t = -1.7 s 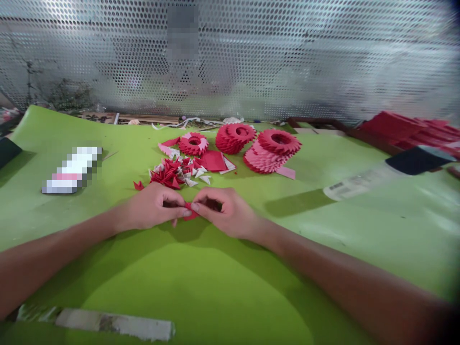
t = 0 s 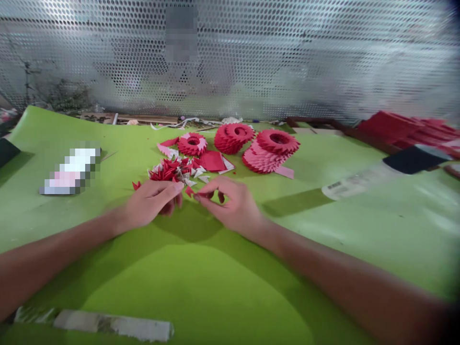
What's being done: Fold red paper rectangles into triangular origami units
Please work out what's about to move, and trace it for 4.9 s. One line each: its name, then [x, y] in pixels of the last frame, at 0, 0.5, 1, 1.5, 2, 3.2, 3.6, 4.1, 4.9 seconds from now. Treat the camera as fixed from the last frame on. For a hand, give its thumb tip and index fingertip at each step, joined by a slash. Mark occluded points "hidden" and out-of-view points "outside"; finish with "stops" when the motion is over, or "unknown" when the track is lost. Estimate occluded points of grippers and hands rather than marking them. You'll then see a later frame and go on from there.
small folded red paper: [189, 192] [190, 196] [187, 201] [185, 199] [183, 199] [184, 201] [183, 200] [185, 197] [192, 194]
left hand: [182, 185]/[175, 209] [190, 201]/[184, 210] [185, 201]/[187, 202] [183, 199]/[186, 199] [184, 199]/[186, 201] [179, 196]/[181, 201] [180, 195]/[184, 199] [180, 196]/[183, 199] [191, 198]/[185, 212]
right hand: [195, 196]/[197, 197] [195, 205]/[194, 208] [194, 208]/[188, 209] [192, 213]/[187, 211] [192, 215]/[185, 211] [189, 215]/[189, 211] [190, 209]/[189, 206] [190, 202]/[194, 197] [190, 202]/[193, 189]

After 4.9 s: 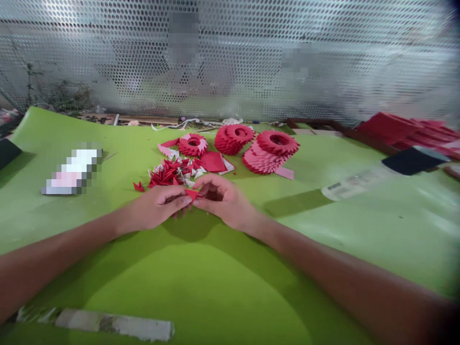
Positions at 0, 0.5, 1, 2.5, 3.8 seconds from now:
small folded red paper: [192, 195] [193, 195] [192, 203] stops
right hand: [190, 202]/[193, 190] [190, 201]/[188, 195] [192, 196]/[192, 204] [191, 195]/[197, 208] [190, 198]/[197, 209]

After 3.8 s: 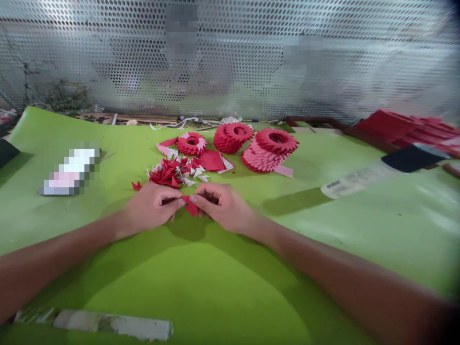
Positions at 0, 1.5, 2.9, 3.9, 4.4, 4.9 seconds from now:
left hand: [184, 202]/[181, 216] [190, 208]/[180, 217] [195, 211]/[183, 217] [191, 205]/[186, 213] [186, 210]/[189, 198] [180, 195]/[177, 197]

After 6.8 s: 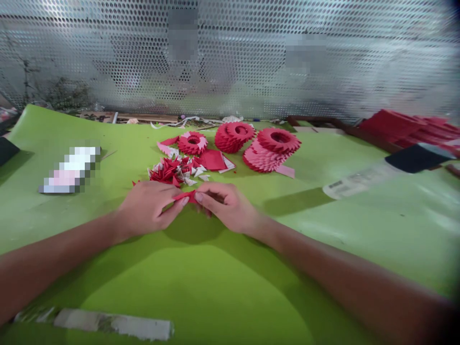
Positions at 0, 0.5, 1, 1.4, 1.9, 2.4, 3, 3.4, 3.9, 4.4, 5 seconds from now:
small folded red paper: [189, 196] [193, 198] [188, 206] [185, 202] [187, 198] [189, 198] [189, 197] [192, 207] [195, 201] stops
left hand: [184, 198]/[182, 204] [190, 200]/[193, 203] [185, 200]/[191, 199] [187, 195]/[190, 190] [191, 196]/[183, 205] [192, 196]/[180, 207] [190, 198]/[178, 205] [194, 206]/[181, 214] [190, 205]/[188, 203] [188, 202]/[188, 202] [191, 202]/[191, 205]
right hand: [192, 194]/[196, 207] [192, 192]/[196, 204] [190, 199]/[200, 212] [189, 203]/[196, 213] [191, 202]/[197, 211] [190, 202]/[198, 213] [191, 201]/[199, 213] [190, 204]/[196, 212] [193, 196]/[198, 208] stops

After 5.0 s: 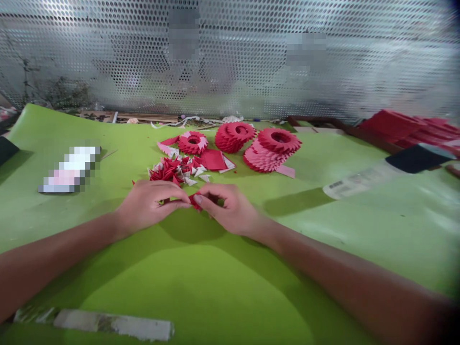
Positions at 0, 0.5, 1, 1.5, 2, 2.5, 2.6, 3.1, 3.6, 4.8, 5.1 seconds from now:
small folded red paper: [195, 201] [197, 197] [195, 197] [193, 198] [194, 197] [195, 194] [193, 193] [190, 196] [187, 194] [189, 189] [190, 191]
left hand: [191, 203]/[191, 206] [190, 198]/[189, 199] [189, 202]/[188, 202] [188, 198]/[188, 203] [190, 199]/[186, 195] [188, 196]/[186, 204] [185, 194]/[183, 204] [188, 194]/[183, 207] stops
right hand: [193, 197]/[198, 210] [192, 204]/[194, 209] [192, 201]/[193, 208] [192, 202]/[190, 209] [192, 205]/[191, 208] [193, 198]/[198, 208] [193, 196]/[201, 209] [192, 198]/[197, 208] [194, 199]/[191, 194] [195, 194]/[194, 193] [195, 192]/[207, 188]

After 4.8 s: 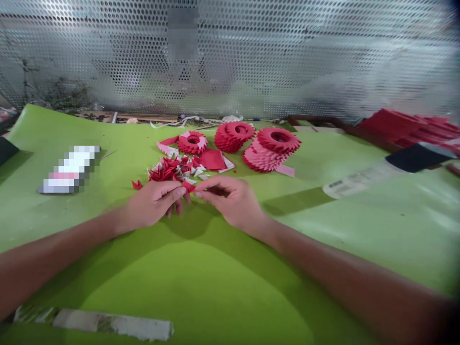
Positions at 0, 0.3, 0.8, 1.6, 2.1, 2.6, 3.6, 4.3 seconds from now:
small folded red paper: [188, 189] [189, 191] [183, 195] [192, 200] [193, 201] [193, 202] [193, 205] [187, 202]
left hand: [187, 191]/[183, 206] [187, 194]/[182, 210] [188, 195]/[177, 211] [187, 200]/[189, 202] stops
right hand: [194, 194]/[193, 192] [194, 191]/[206, 187] [190, 206]/[185, 202] [195, 200]/[193, 200] [194, 195]/[196, 209] [191, 196]/[195, 206] [190, 197]/[196, 207] [195, 204]/[183, 201]

